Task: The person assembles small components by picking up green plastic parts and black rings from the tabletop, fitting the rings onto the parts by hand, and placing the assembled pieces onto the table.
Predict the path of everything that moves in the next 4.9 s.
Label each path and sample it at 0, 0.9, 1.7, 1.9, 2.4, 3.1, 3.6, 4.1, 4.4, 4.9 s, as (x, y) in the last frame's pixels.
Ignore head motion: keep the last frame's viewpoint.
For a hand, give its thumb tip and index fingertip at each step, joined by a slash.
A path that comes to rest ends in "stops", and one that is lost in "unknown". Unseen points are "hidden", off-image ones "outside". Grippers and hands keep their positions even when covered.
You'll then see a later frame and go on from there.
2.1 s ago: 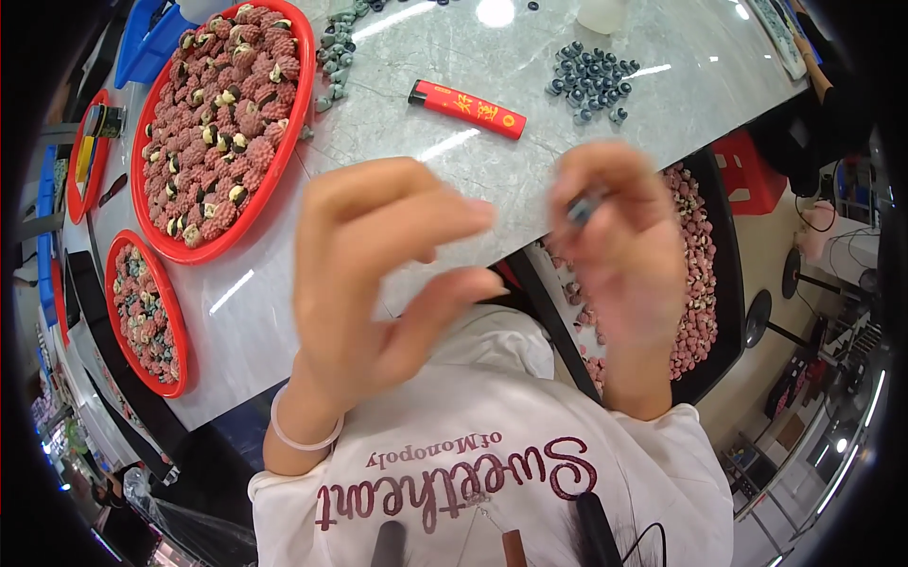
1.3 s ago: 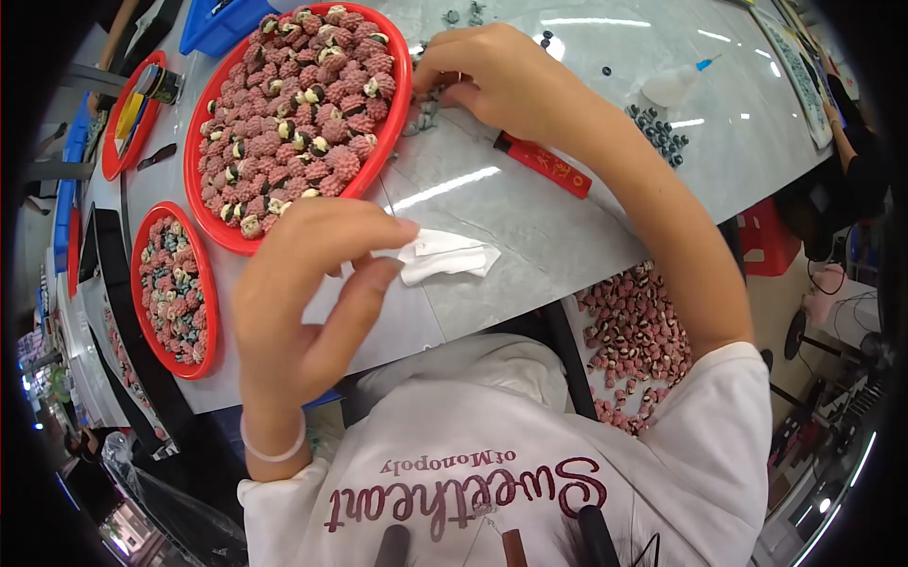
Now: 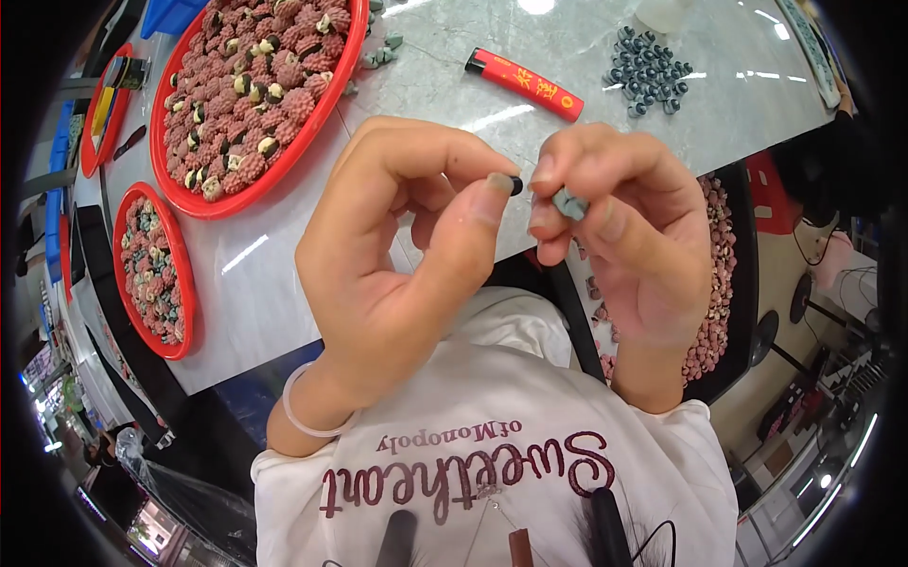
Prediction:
green plastic part: (570, 204) (533, 242) (660, 98) hidden hidden hidden hidden hidden hidden hidden
small black ring: (515, 184) (512, 240) (660, 98) hidden hidden hidden hidden hidden hidden hidden
green plastic part: hidden hidden hidden hidden (686, 127) (623, 204) (545, 238) (548, 256) (699, 137) hidden
small black ring: hidden hidden hidden hidden hidden (550, 164) (537, 240) (544, 258) (701, 135) hidden
left hand: (477, 194)/(480, 170) (475, 239)/(484, 215) (329, 244)/(306, 184) (286, 250)/(268, 205) outside (498, 171)/(522, 133) (499, 242)/(493, 214) (523, 284)/(495, 220) (368, 176)/(357, 111) (217, 165)/(219, 134)
right hand: (605, 218)/(578, 179) (526, 271)/(575, 251) (669, 111)/(672, 93) (570, 39)/(565, 13) (690, 134)/(682, 117) (658, 208)/(641, 151) (568, 244)/(563, 201) (579, 255)/(559, 217) (702, 154)/(700, 118) (460, 66)/(445, 46)

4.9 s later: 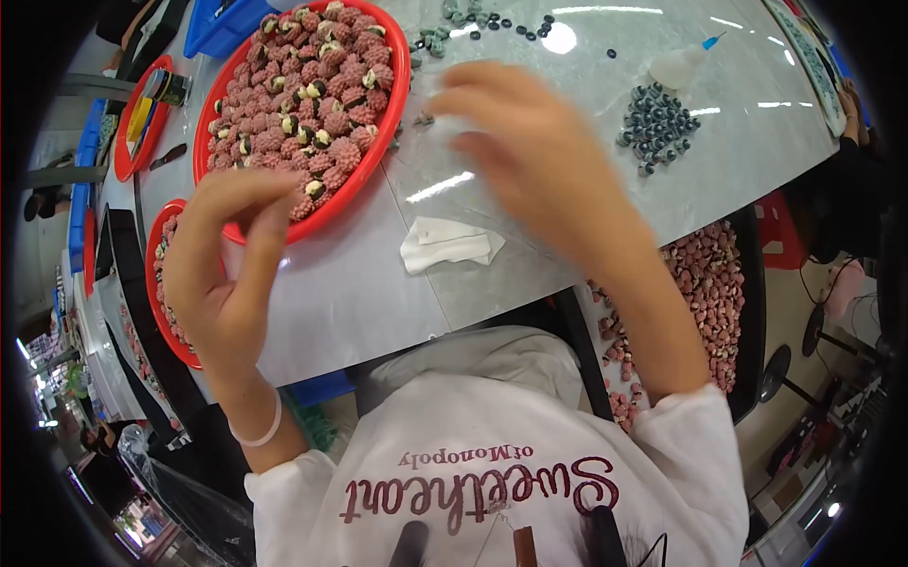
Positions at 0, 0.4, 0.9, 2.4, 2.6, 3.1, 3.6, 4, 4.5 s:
green plastic part: hidden hidden (680, 225) (628, 285) hidden hidden hidden hidden hidden
green plastic part: hidden hidden hidden hidden hidden hidden (624, 113) (704, 206) (709, 214)
left hand: (276, 206)/(281, 179) (475, 25)/(472, 20) (554, 146)/(568, 132) (520, 312)/(529, 290) (393, 219)/(399, 181) (341, 191)/(357, 163) (418, 35)/(414, 27) (409, 30)/(407, 25) (491, 14)/(491, 17)
right hand: (490, 129)/(478, 110) (624, 238)/(626, 224) (679, 242)/(685, 200) (628, 304)/(659, 273) (703, 178)/(709, 160) (494, 53)/(494, 39) (632, 124)/(638, 111) (711, 218)/(716, 197) (721, 228)/(718, 203)

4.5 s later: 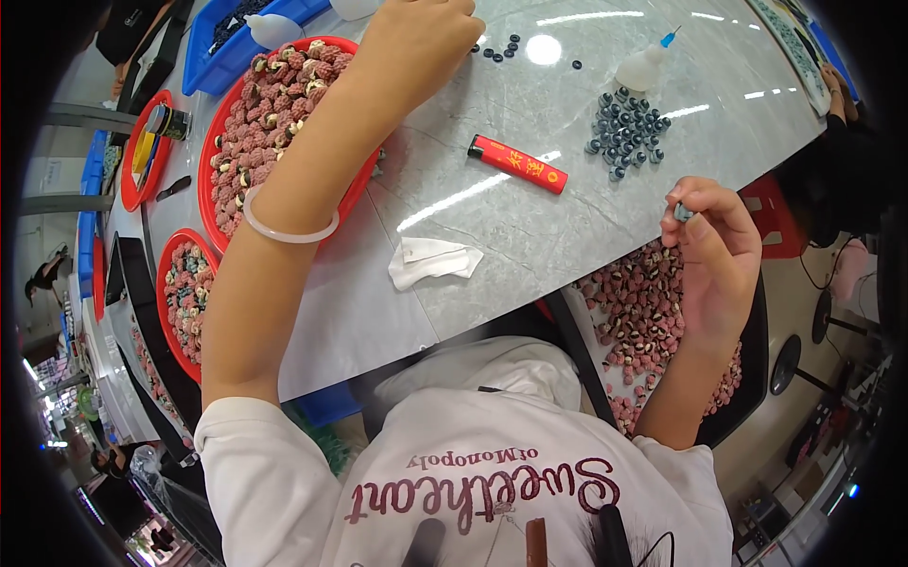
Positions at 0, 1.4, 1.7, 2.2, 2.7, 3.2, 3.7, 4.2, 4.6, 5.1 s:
green plastic part: (682, 213) (549, 303) (539, 312) (545, 324) (643, 155) hidden hidden hidden hidden hidden
small black ring: hidden (530, 300) (526, 315) (540, 330) (643, 155) hidden hidden hidden hidden hidden
green plastic part: hidden hidden hidden hidden hidden hidden hidden (644, 220) (632, 231) (611, 250)
left hand: (461, 39)/(462, 42) (523, 312)/(505, 276) (521, 325)/(508, 289) (547, 352)/(521, 304) (421, 290)/(397, 243) (344, 178)/(363, 150) (413, 4)/(406, 1) outside outside (434, 4)/outside
right hand: (695, 225)/(691, 201) (539, 343)/(575, 291) (531, 356)/(565, 305) (575, 331)/(551, 284) (656, 167)/(658, 150) (459, 44)/(452, 39) (595, 162)/(588, 138) (647, 232)/(654, 207) (651, 227)/(654, 204) (653, 231)/(653, 213)

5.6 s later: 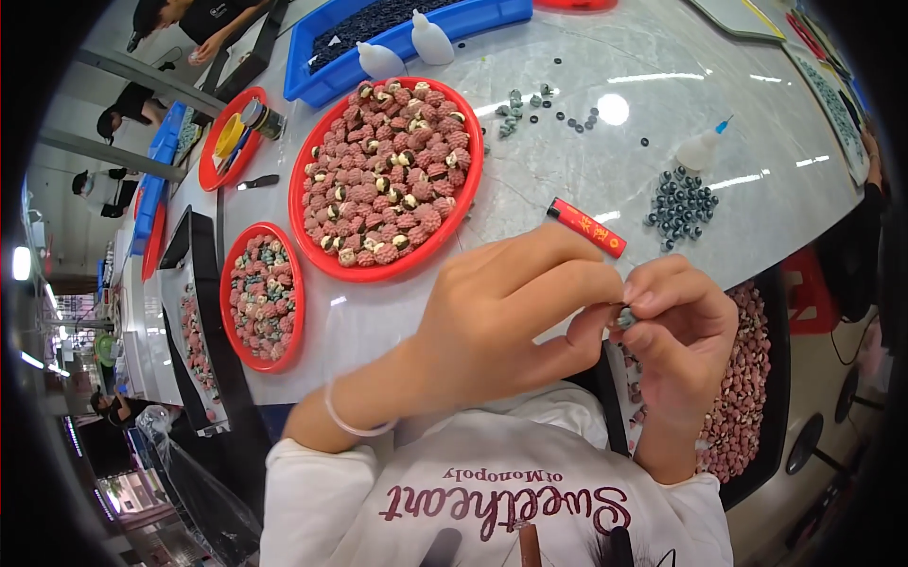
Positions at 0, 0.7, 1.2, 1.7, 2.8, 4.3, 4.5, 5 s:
green plastic part: (624, 318) (588, 334) (711, 251) hidden hidden hidden hidden hidden
small black ring: hidden (579, 336) (714, 249) hidden hidden hidden hidden hidden
green plastic part: hidden hidden hidden hidden (718, 270) (628, 328) (621, 334) (687, 231)
small black ring: hidden hidden hidden hidden hidden (622, 330) (618, 335) (687, 231)
left hand: (578, 301)/(608, 288) (565, 347)/(570, 315) (503, 310)/(502, 265) (378, 261)/(375, 223) (556, 58)/(548, 52) (591, 339)/(588, 309) (591, 338)/(607, 317) (510, 298)/(527, 273)
right hand: (630, 332)/(645, 302) (580, 354)/(607, 337) (713, 263)/(713, 239) (690, 168)/(688, 153) (728, 277)/(720, 258) (623, 344)/(642, 311) (636, 341)/(636, 313) (698, 245)/(699, 230)

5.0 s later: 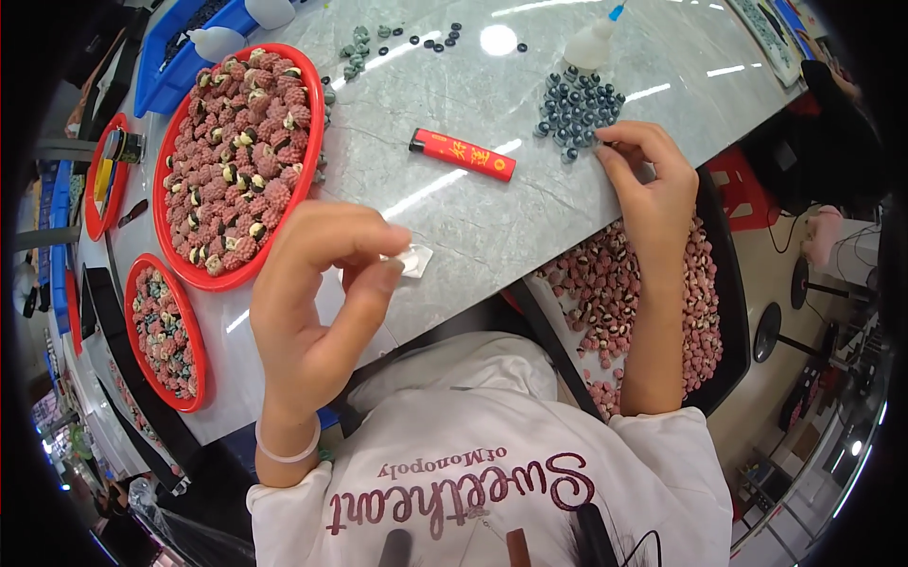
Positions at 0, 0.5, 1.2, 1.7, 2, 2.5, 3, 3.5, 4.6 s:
green plastic part: hidden hidden (626, 110) (568, 195) (493, 284) (485, 352) (627, 156) hidden hidden
small black ring: hidden hidden hidden (472, 189) (474, 294) (482, 361) (627, 155) hidden hidden
left hand: (379, 272)/(385, 236) (318, 255)/(312, 171) (393, 27)/(389, 22) (465, 201)/(447, 176) (469, 307)/(448, 278) (464, 343)/(467, 340) (322, 295)/(295, 250) (232, 269)/(223, 231) (350, 9)/(354, 11)
right hand: (614, 156)/(612, 138) (411, 13)/(407, 8) (636, 124)/(629, 97) (582, 210)/(578, 168) (497, 311)/(519, 266) (490, 379)/(499, 328) (622, 169)/(621, 150) (431, 39)/(420, 28) (594, 185)/(604, 172)

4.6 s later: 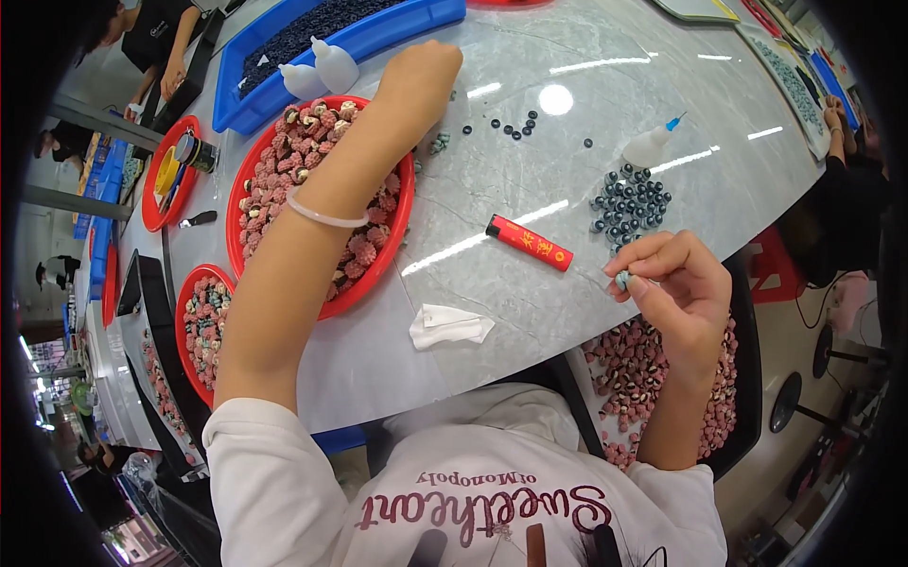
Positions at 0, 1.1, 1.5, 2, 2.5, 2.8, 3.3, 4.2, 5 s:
green plastic part: (623, 281) (659, 273) (609, 310) (555, 360) (550, 376) (574, 367) (623, 312) (654, 274) hidden
small black ring: hidden hidden (547, 328) (544, 356) (544, 375) (568, 370) (626, 312) (657, 272) hidden
left hand: (435, 74)/(437, 75) (497, 87)/(481, 82) (536, 330)/(534, 321) (538, 366)/(531, 348) (551, 394)/(528, 358) (542, 377)/(539, 356) (369, 277)/(372, 249) (305, 74)/(297, 61) (268, 147)/(271, 125)
right hand: (634, 286)/(644, 277) (662, 282)/(663, 255) (616, 328)/(619, 288) (555, 370)/(573, 361) (557, 387)/(572, 383) (568, 395)/(590, 355) (632, 325)/(631, 295) (659, 282)/(660, 265) (696, 225)/(700, 211)

